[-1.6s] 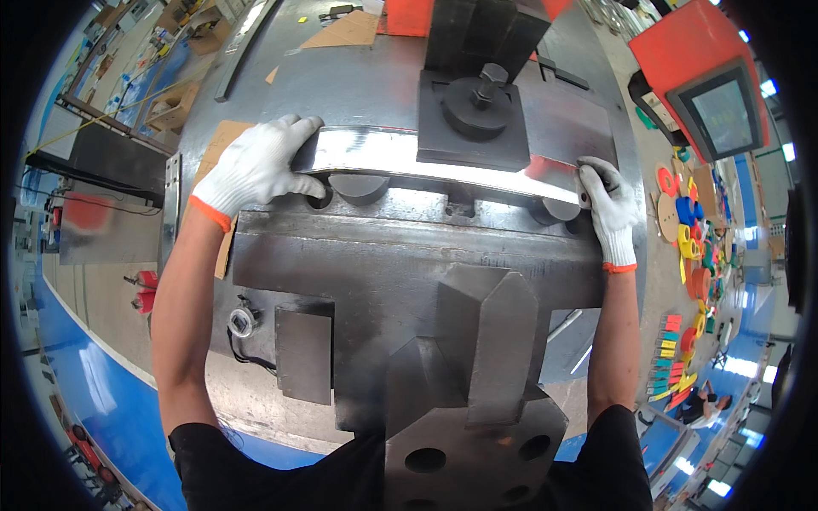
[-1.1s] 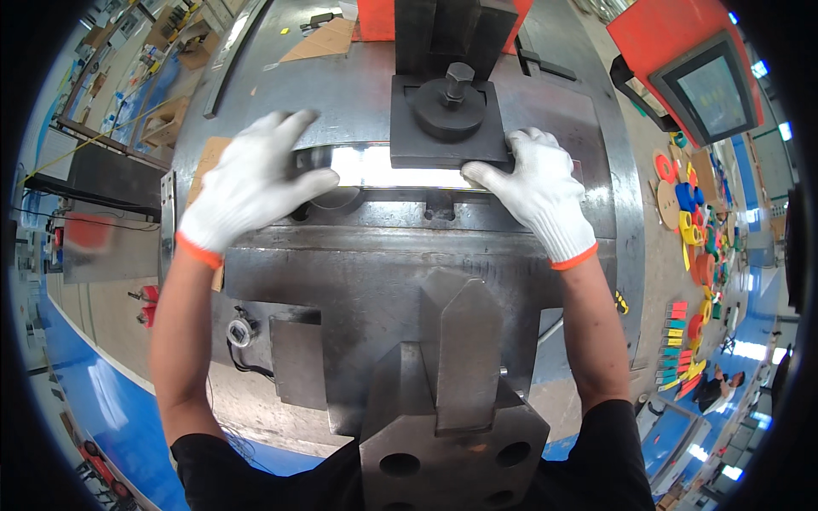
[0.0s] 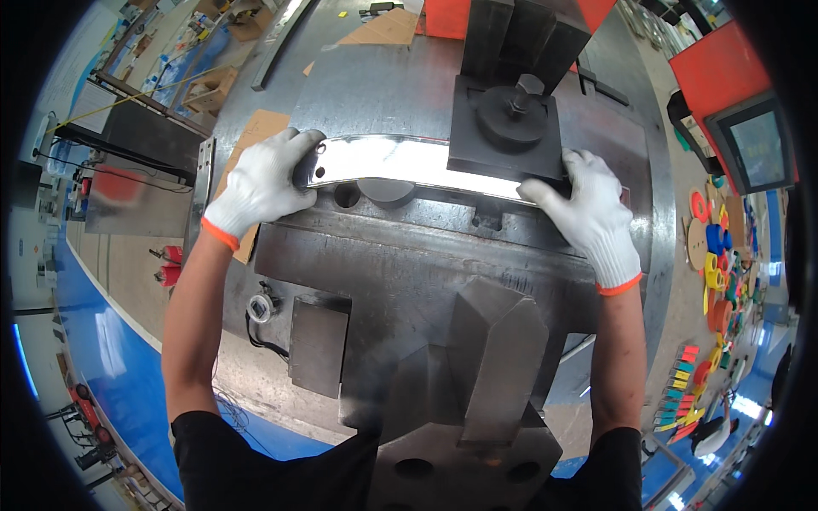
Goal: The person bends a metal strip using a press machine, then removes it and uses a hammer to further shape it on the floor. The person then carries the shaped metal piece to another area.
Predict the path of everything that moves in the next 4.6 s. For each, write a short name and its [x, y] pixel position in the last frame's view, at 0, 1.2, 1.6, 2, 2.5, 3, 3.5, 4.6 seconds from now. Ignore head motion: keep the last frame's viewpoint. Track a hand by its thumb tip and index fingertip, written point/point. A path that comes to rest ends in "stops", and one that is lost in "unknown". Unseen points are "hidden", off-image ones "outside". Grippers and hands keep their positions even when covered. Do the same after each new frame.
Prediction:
left hand: [308, 187]/[319, 137] [304, 166]/[327, 116] [315, 175]/[339, 131] [316, 174]/[341, 128] [311, 162]/[339, 116] [328, 172]/[354, 128] [327, 176]/[354, 130] [314, 178]/[346, 130]
right hand: [522, 192]/[560, 164] [520, 199]/[552, 159] [522, 178]/[557, 177] [546, 228]/[575, 161] [519, 190]/[549, 162] [518, 177]/[552, 175] [535, 216]/[568, 164] [517, 188]/[550, 169]

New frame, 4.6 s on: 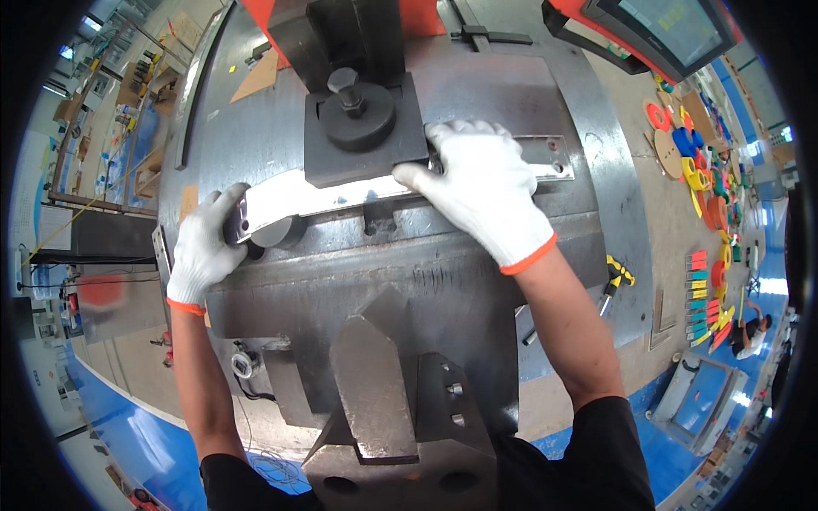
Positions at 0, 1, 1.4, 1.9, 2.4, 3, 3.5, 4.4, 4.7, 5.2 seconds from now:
left hand: [234, 240]/[243, 189] [241, 222]/[242, 198] [240, 193]/[242, 210] [220, 194]/[220, 205] [224, 189]/[227, 205] [224, 192]/[226, 210] [218, 192]/[218, 205] [216, 193]/[221, 207] [218, 191]/[225, 208] [229, 191]/[232, 208]
right hand: [404, 180]/[437, 145] [507, 144]/[517, 124] [550, 144]/[562, 122] [534, 155]/[549, 117] [417, 167]/[435, 141] [414, 179]/[436, 137] [411, 187]/[431, 140] [417, 191]/[436, 138] [417, 169]/[432, 140] [541, 131]/[555, 120]

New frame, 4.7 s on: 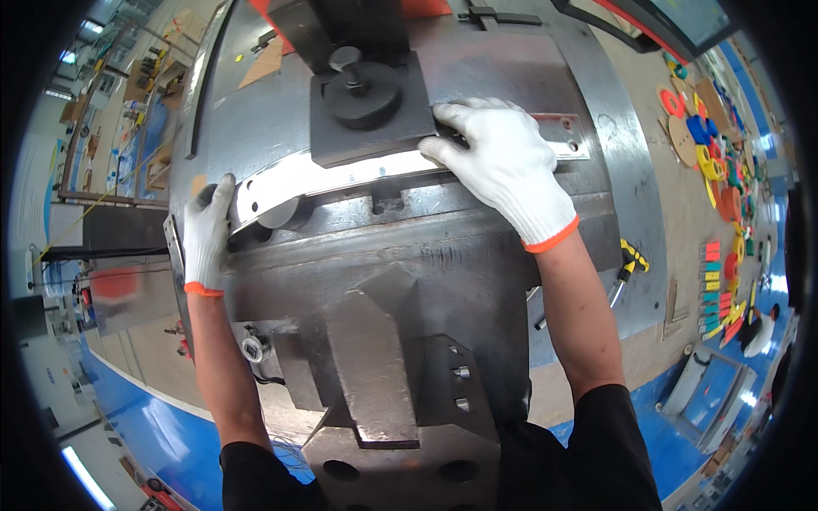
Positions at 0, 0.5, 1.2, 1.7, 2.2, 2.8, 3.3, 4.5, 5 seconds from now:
shiny metal strip with holes at both ends: [381, 167] [392, 167] [400, 167] [398, 171] [400, 170] [399, 172] [401, 174] [399, 182] [398, 184]
right hand: [426, 147]/[441, 118] [553, 109]/[567, 100] [567, 110]/[573, 104] [565, 109]/[570, 105] [570, 109]/[573, 104] [574, 108]/[573, 105] [575, 107]/[571, 106] [569, 103]/[567, 101] [567, 101]/[563, 98]

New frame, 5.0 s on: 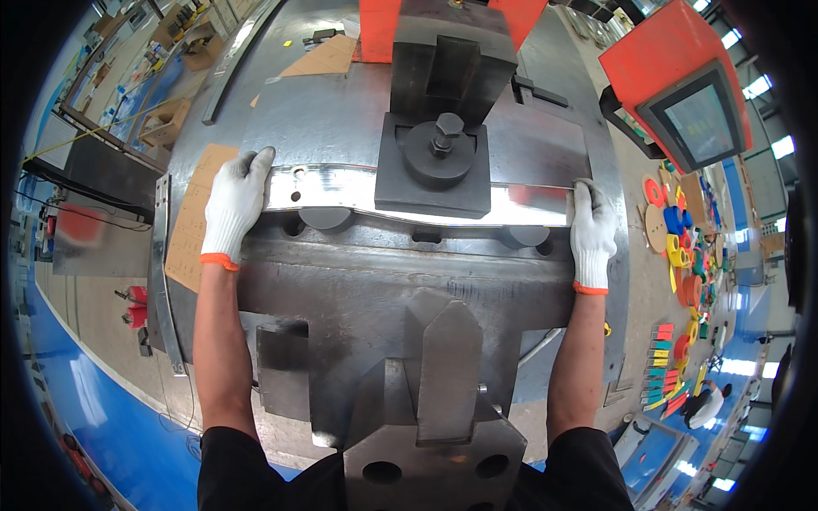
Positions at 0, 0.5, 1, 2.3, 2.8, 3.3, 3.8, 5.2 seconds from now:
shiny metal strip with holes at both ends: [429, 218] [432, 223] [429, 223] [432, 222] [430, 221] [428, 219] [424, 220] [437, 200]
left hand: [268, 146]/[263, 175] [274, 148]/[268, 164] [272, 148]/[267, 167] [274, 148]/[268, 161] [275, 148]/[264, 160] [268, 150]/[261, 165] [267, 149]/[261, 162] [259, 140]/[250, 157]
right hand: [580, 184]/[576, 180] [582, 184]/[576, 179] [580, 183]/[575, 178] [579, 185]/[577, 180] [579, 185]/[575, 179] [572, 185]/[574, 178] [572, 185]/[573, 179] [551, 172]/[553, 172]

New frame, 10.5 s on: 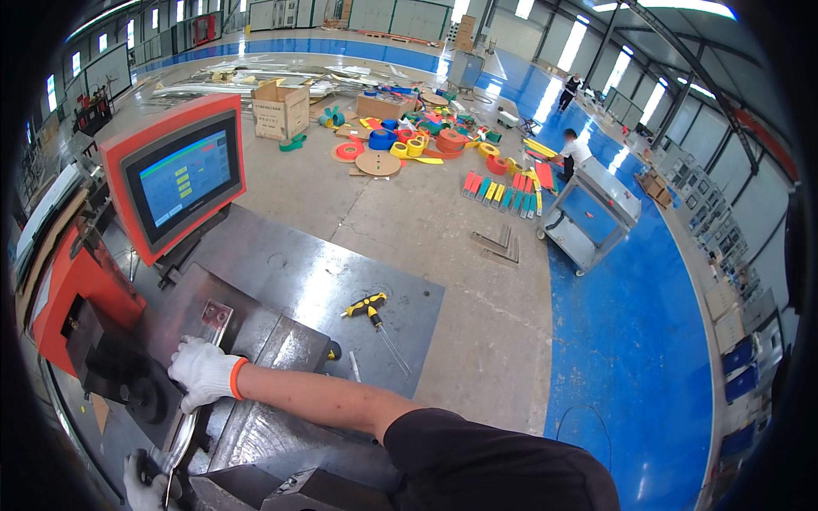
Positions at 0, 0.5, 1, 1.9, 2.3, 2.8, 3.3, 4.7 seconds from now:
shiny metal strip with holes at both ends: [187, 416] [189, 431] [173, 456] outside outside outside outside outside
left hand: [157, 476]/[141, 450] [174, 489]/[139, 458] outside/[136, 497] unknown
right hand: [192, 411]/[188, 380] [188, 419]/[171, 372] [199, 402]/[168, 347] [203, 385]/[171, 339] [186, 354]/[167, 314] [198, 352]/[177, 322] [180, 370]/[175, 336] [182, 373]/[176, 348]

